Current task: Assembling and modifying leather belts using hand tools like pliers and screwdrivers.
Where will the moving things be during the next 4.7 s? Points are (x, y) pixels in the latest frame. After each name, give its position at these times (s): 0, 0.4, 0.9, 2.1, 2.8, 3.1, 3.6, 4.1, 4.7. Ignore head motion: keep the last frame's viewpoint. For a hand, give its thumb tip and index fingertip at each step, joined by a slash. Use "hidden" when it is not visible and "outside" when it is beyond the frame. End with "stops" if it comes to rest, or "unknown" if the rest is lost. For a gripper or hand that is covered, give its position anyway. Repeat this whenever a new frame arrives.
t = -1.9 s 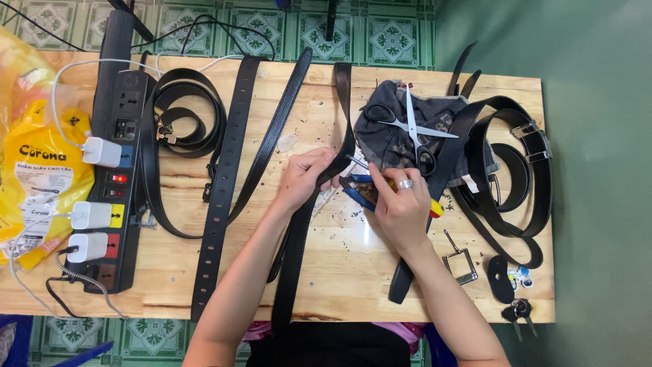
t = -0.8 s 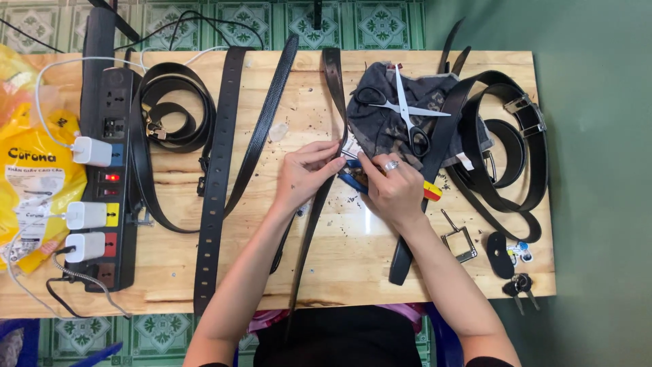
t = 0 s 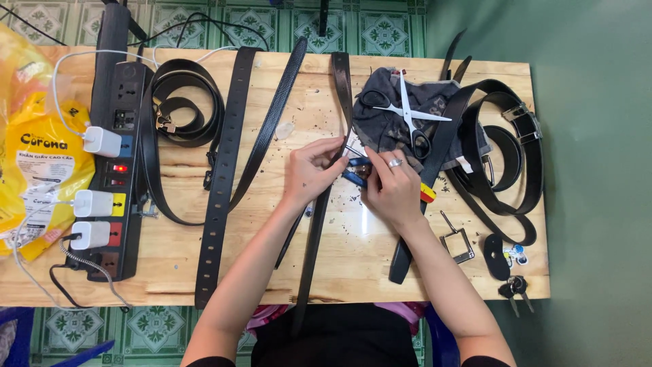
black leather belt strap: (325, 190) (325, 194) (315, 191) (313, 178) stops
yellow and red screwdriver: (390, 171) (387, 171) (379, 164) (371, 148) (367, 157) (370, 155) (371, 155) (370, 157) (370, 160)
left hand: (349, 159)/(342, 139) (344, 159)/(342, 140) (330, 147)/(328, 132) (319, 135)/(317, 118) (319, 135)/(320, 118) (320, 134)/(320, 117) (321, 136)/(322, 119) (321, 136)/(323, 119) (326, 140)/(326, 123)
right hand: (376, 164)/(366, 149) (401, 162)/(395, 155) (397, 180)/(402, 166) (389, 163)/(392, 149) (379, 174)/(384, 157) (380, 169)/(394, 156) (383, 170)/(391, 161) (380, 173)/(387, 163) (383, 169)/(382, 161)

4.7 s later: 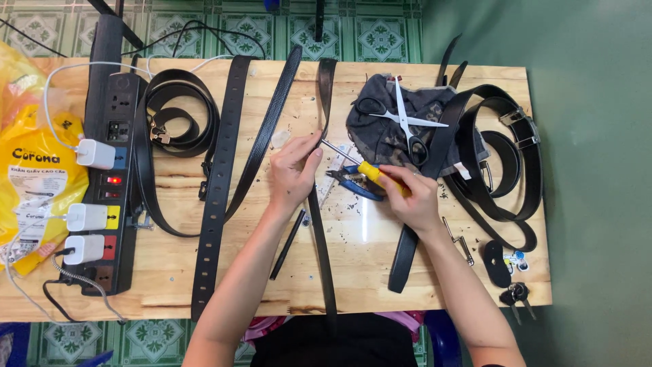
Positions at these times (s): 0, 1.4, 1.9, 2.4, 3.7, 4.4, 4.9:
left hand: (322, 149)/(322, 132) (316, 143)/(319, 128) (316, 145)/(318, 129) (317, 145)/(319, 129) (321, 147)/(323, 132) (330, 153)/(304, 124) (333, 161)/(301, 144)
right hand: (380, 178)/(379, 170) (372, 180)/(379, 166) (373, 182)/(381, 170) (370, 184)/(377, 169) (363, 192)/(379, 173) (370, 180)/(381, 165) (363, 183)/(374, 168)

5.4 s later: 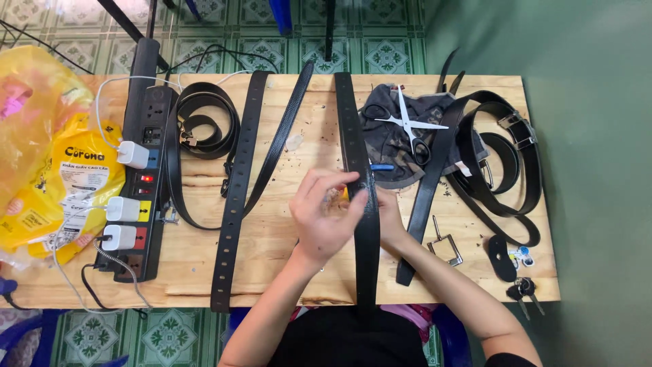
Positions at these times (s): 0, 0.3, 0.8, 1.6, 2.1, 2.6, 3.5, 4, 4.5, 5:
black leather belt strap: (365, 194) (365, 197) (366, 187) (363, 186) (360, 186) (355, 189) (355, 185) (352, 187) (342, 187) (338, 183)
yellow and red screwdriver: (346, 193) (343, 194) (343, 195) (343, 193) (343, 194) (341, 195) (343, 187) (355, 162) (341, 145) (338, 143)
dark gray cloth: (410, 131) (410, 131) (410, 131) (410, 131) (410, 131) (410, 131) (410, 131) (410, 131) (410, 131) (398, 124)
left hand: (367, 189)/(356, 175) (364, 185)/(371, 153) (368, 184)/(390, 173) (367, 181)/(383, 178) (372, 187)/(380, 180) (365, 186)/(373, 181) (359, 182)/(358, 146) (347, 161)/(357, 136) (335, 163)/(347, 150) (325, 158)/(347, 148)
right hand: (347, 205)/(358, 210) (342, 205)/(351, 210) (344, 198)/(351, 203) (346, 197)/(349, 200) (347, 196)/(348, 198) (347, 195)/(345, 196) (349, 193)/(351, 178) (349, 197)/(355, 194) (399, 161)/(403, 144) (422, 142)/(416, 120)

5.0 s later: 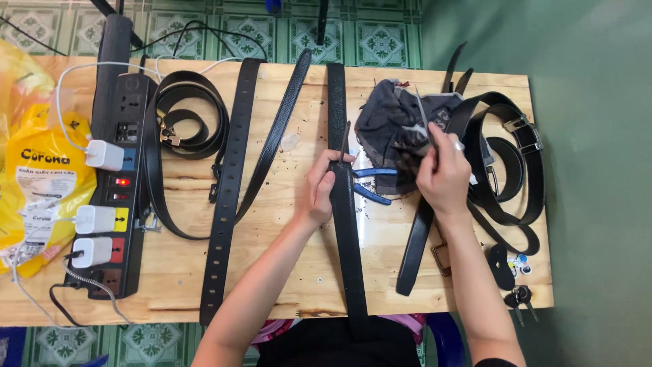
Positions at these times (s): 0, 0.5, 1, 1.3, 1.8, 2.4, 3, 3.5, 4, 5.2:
yellow and red screwdriver: (343, 151) (352, 163) (355, 170) stops
black-handled scissors: (426, 133) (393, 181) (395, 181) (393, 179) (392, 180) (391, 181) (381, 184) (389, 183) (384, 184) (385, 189)
left hand: (329, 169)/(352, 156) (345, 184)/(353, 162) (341, 191)/(351, 165) (344, 190)/(353, 164) (339, 192)/(348, 168) (338, 193)/(346, 167) (342, 193)/(351, 166) (340, 191)/(347, 167) (342, 191)/(348, 166) (337, 196)/(347, 174)
right hand: (432, 148)/(428, 124) (400, 182)/(388, 181) (392, 177)/(385, 175) (390, 173)/(384, 170) (390, 174)/(383, 169) (391, 176)/(385, 169) (387, 184)/(374, 174) (397, 180)/(382, 173) (393, 181)/(378, 173) (392, 187)/(377, 181)

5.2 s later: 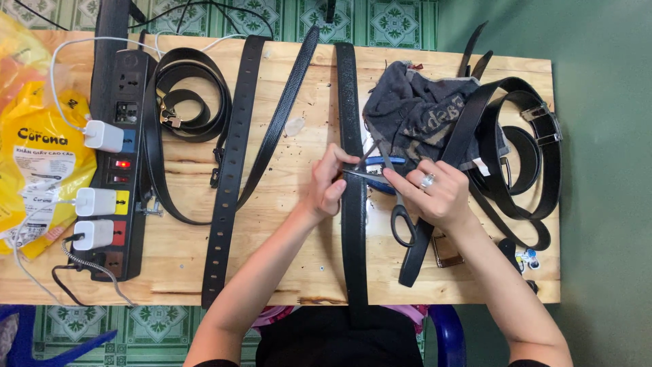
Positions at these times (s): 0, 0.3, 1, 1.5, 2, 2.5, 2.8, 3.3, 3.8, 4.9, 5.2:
black leather belt strap: (354, 186) (355, 186) (370, 186) (378, 184) (371, 185) (371, 183) (370, 184) (368, 184) (350, 179) (342, 183) (343, 184)
yellow and red screwdriver: (362, 160) (362, 161) (358, 169) (362, 171) (355, 170) (355, 170) (354, 171) (351, 170) (353, 137) (343, 133) (344, 131)
black-handled scissors: (392, 180) (402, 178) (423, 148) (420, 146) (420, 146) (420, 146) (420, 146) (420, 146) (420, 148) (413, 160) (425, 156)
left hand: (342, 185)/(353, 162) (343, 185)/(356, 162) (358, 178)/(365, 153) (366, 180)/(373, 156) (357, 176)/(366, 156) (359, 175)/(366, 154) (358, 174)/(365, 155) (355, 173)/(363, 153) (343, 151)/(353, 136) (327, 146)/(333, 118) (326, 146)/(333, 118)
right hand: (400, 178)/(385, 171) (405, 173)/(396, 167) (429, 151)/(421, 148) (382, 165)/(380, 165) (378, 159)/(381, 159) (377, 166)/(375, 162) (377, 164)/(384, 169) (370, 164)/(371, 161) (428, 161)/(414, 144) (417, 162)/(405, 159) (429, 165)/(419, 150)

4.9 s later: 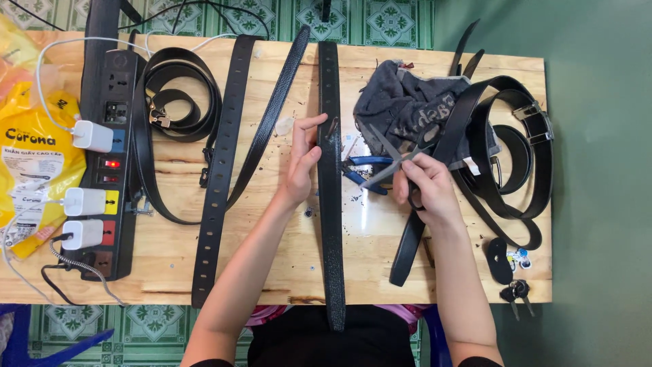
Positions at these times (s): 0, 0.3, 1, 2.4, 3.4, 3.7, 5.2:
black leather belt strap: (329, 183) (330, 184) (336, 186) (335, 191) (337, 193) (341, 191) (342, 188)
yellow and red screwdriver: (330, 133) (331, 131) (339, 146) (338, 147) (339, 148) (343, 154) (343, 153)
black-handled scissors: (400, 160) (412, 156) (372, 169) (348, 173) (345, 178) (348, 172) (373, 162)
left hand: (314, 146)/(320, 118) (312, 146)/(320, 118) (332, 163)/(331, 130) (323, 157)/(338, 130) (323, 159)/(333, 134) (331, 162)/(339, 139) (349, 178)/(340, 140)
right hand: (405, 162)/(393, 159) (417, 165)/(407, 150) (376, 180)/(364, 156) (345, 193)/(358, 154) (339, 197)/(359, 160) (344, 183)/(363, 148) (384, 181)/(368, 148)

